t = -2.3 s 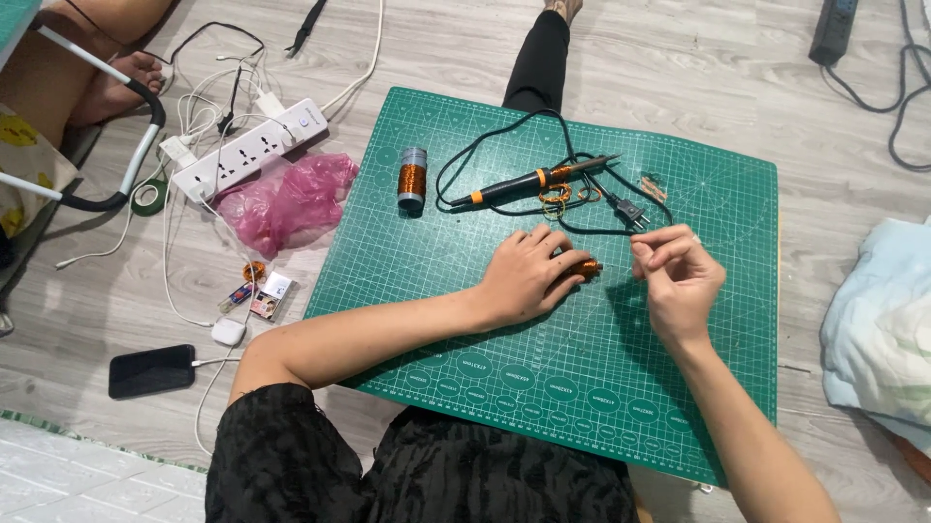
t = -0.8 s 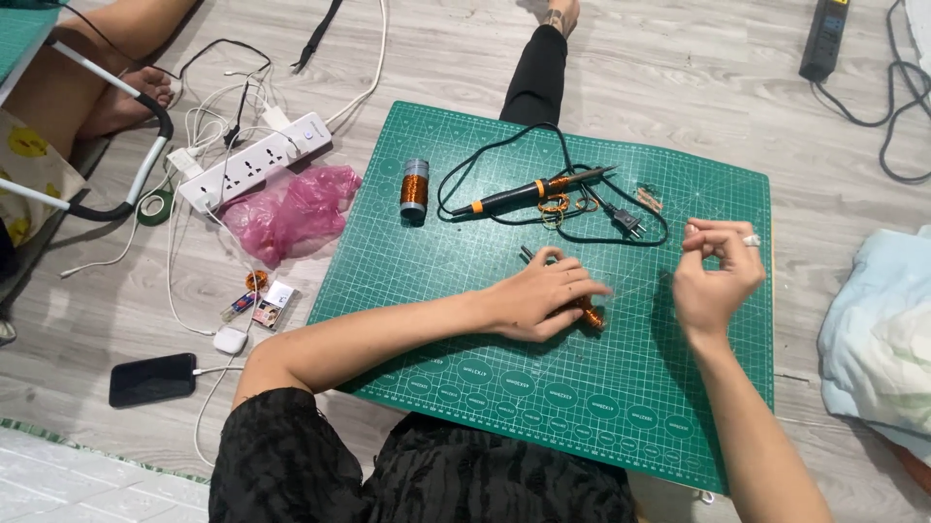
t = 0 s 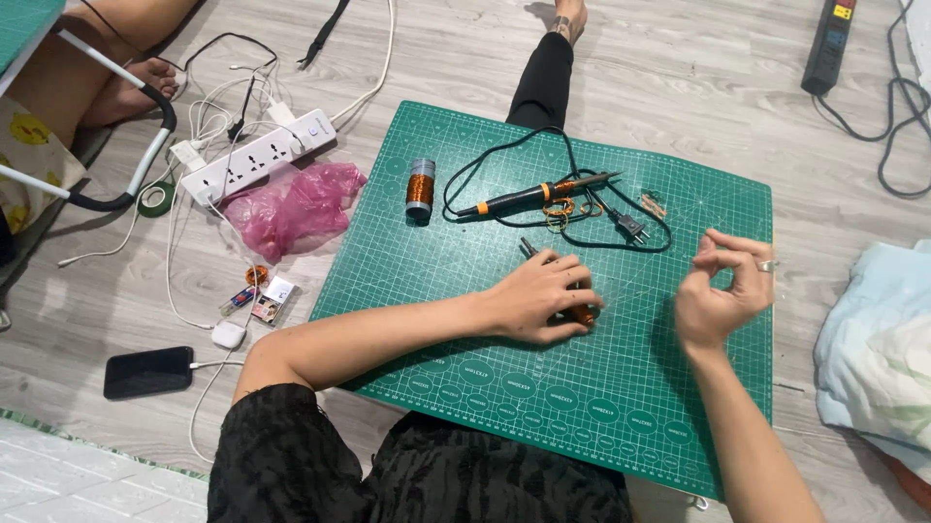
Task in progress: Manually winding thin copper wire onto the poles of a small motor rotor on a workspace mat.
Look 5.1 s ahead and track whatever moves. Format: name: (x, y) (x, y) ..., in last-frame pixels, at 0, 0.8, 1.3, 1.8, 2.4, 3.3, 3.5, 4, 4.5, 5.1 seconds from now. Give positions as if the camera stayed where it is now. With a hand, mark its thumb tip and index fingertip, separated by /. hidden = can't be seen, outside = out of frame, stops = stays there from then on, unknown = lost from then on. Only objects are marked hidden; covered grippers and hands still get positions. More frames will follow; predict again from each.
small motor rotor with copper windings: (570, 305) (558, 257) (564, 304) (554, 308) (558, 288) (559, 295) (560, 294) (557, 259) (547, 251) (547, 243)
left hand: (583, 325)/(596, 304) (577, 263)/(584, 239) (580, 333)/(595, 325) (553, 329)/(593, 307) (556, 320)/(573, 277) (563, 309)/(551, 272) (560, 306)/(554, 290) (570, 274)/(576, 241) (566, 269)/(562, 236) (547, 260)/(561, 216)
right hand: (708, 243)/(700, 263) (736, 237)/(727, 255) (741, 232)/(733, 250) (731, 238)/(723, 250) (723, 240)/(716, 253) (708, 240)/(703, 257) (703, 236)/(701, 255) (677, 247)/(667, 246) (689, 256)/(684, 255) (686, 259)/(672, 259)

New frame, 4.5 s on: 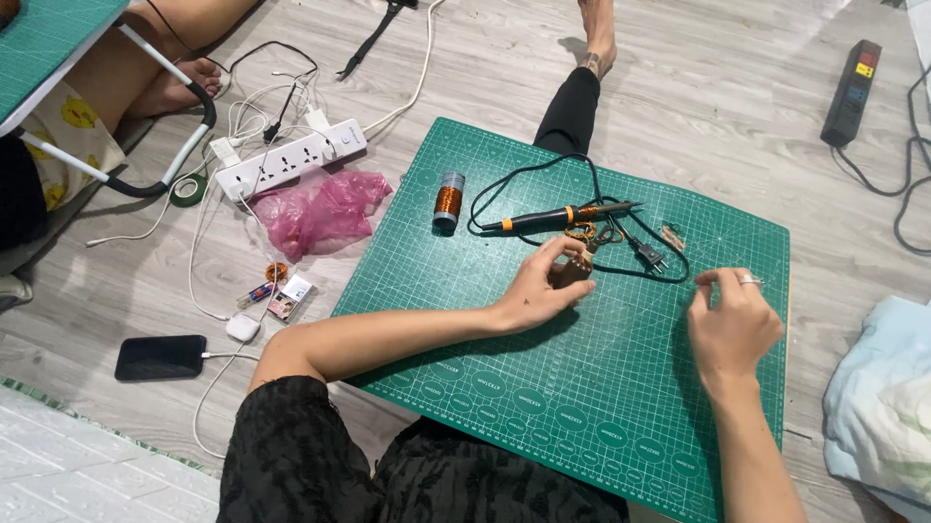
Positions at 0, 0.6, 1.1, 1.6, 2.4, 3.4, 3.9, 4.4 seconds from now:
small motor rotor with copper windings: (572, 269) (573, 262) (582, 270) (589, 281) (565, 245) (577, 284) stops
left hand: (590, 288)/(588, 256) (571, 278)/(588, 236) (589, 287)/(595, 234) (599, 300)/(609, 246) (577, 256)/(556, 214) (604, 300)/(607, 279) (601, 312)/(605, 288) (599, 306)/(603, 282)
right hand: (710, 287)/(706, 286) (708, 291)/(693, 289) (653, 295)/(629, 288) (633, 308)/(623, 306) (602, 339)/(595, 346) (616, 300)/(629, 287) (608, 302)/(625, 291) (609, 303)/(618, 294)

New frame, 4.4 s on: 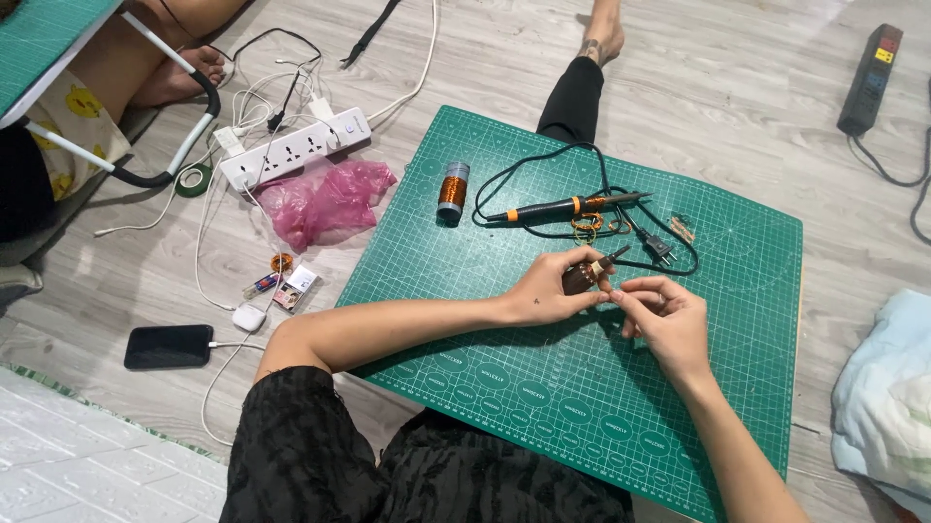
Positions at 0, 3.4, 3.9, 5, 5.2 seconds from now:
right hand: (616, 296)/(625, 287) (788, 407)/(784, 378) (633, 311)/(647, 287) (620, 304)/(615, 299) (619, 305)/(615, 301)

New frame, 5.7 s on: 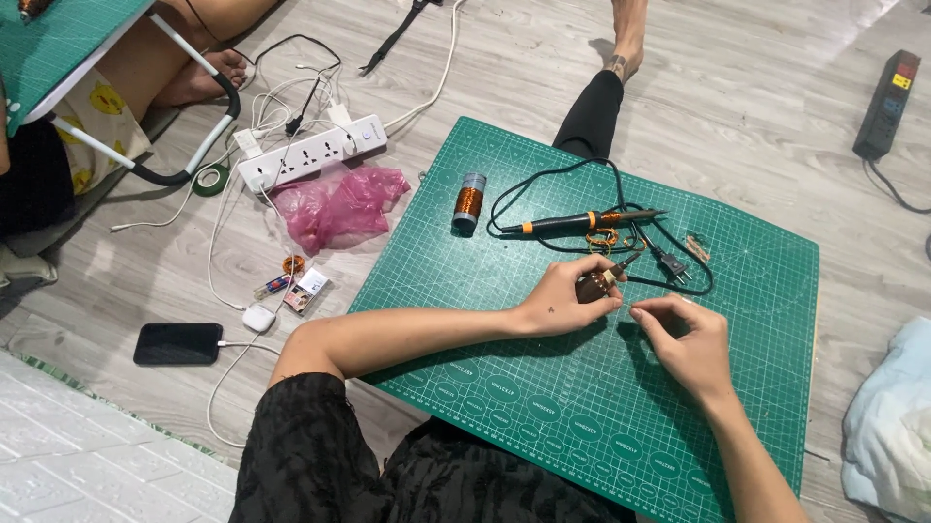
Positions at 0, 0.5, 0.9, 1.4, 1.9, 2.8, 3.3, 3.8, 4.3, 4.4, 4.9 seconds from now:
small motor rotor with copper windings: (594, 286) (594, 287) (592, 285) (596, 288) (597, 290) (603, 291) (603, 291) (602, 295) (602, 316) (602, 318) (603, 332)
left hand: (617, 303)/(623, 281) (614, 304)/(623, 284) (615, 304)/(623, 285) (618, 306)/(623, 284) (625, 303)/(624, 278) (622, 285)/(622, 288) (621, 285)/(624, 285) (621, 292)/(626, 292) (624, 320)/(627, 317) (624, 325)/(628, 321) (621, 344)/(637, 310)
right hand: (634, 315)/(631, 308) (643, 313)/(641, 304) (641, 313)/(638, 303) (657, 305)/(655, 298) (639, 299)/(641, 291) (629, 302)/(629, 298) (627, 308)/(628, 302) (629, 313)/(629, 306) (640, 331)/(635, 316) (639, 334)/(637, 318) (639, 328)/(645, 321)

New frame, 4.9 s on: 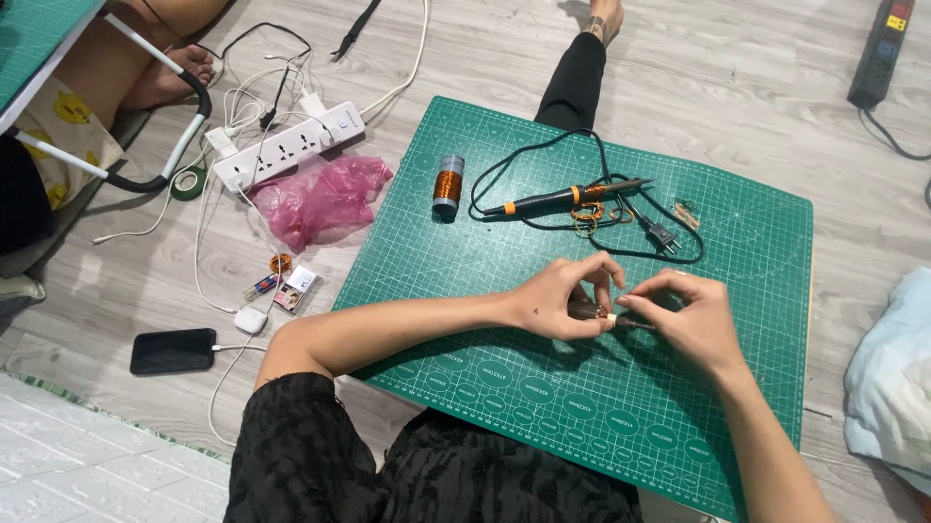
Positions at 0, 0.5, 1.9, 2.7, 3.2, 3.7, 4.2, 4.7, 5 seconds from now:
small motor rotor with copper windings: (588, 312) (588, 313) (578, 279) (580, 272) (582, 287) (586, 302) (588, 317) (589, 310) (581, 276)
left hand: (607, 323)/(620, 288) (608, 324)/(624, 297) (601, 278)/(597, 274) (594, 264)/(592, 263) (597, 282)/(598, 280) (607, 304)/(606, 298) (603, 328)/(614, 291) (608, 317)/(605, 310) (601, 281)/(600, 277)
right hand: (625, 305)/(630, 298) (628, 298)/(637, 299) (621, 301)/(611, 297) (614, 302)/(605, 290) (614, 304)/(605, 298) (619, 293)/(627, 305) (620, 296)/(650, 297) (633, 291)/(657, 302) (626, 293)/(636, 303)

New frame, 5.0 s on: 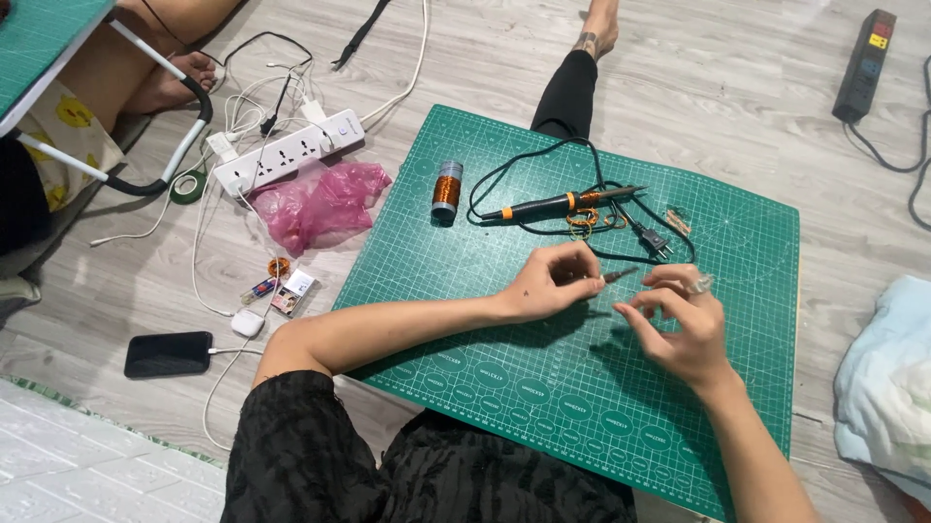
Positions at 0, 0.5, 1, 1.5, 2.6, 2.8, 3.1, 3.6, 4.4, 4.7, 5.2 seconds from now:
small motor rotor with copper windings: (579, 279) (575, 269) (582, 284) (587, 306) (585, 286) (583, 281) (582, 281) (581, 283) (586, 300) (580, 308) (568, 316)
left hand: (598, 284)/(598, 280) (594, 272)/(591, 265) (599, 287)/(596, 279) (607, 319)/(611, 294) (603, 292)/(603, 285) (604, 284)/(602, 279) (602, 282)/(601, 274) (600, 284)/(600, 277) (605, 305)/(603, 291) (605, 308)/(607, 294) (602, 306)/(608, 284)
right hand: (623, 296)/(632, 305) (613, 304)/(602, 301) (610, 310)/(599, 306) (622, 291)/(617, 284) (629, 294)/(630, 297) (625, 297)/(619, 294) (619, 300)/(611, 292) (614, 306)/(604, 297) (619, 309)/(609, 287) stops

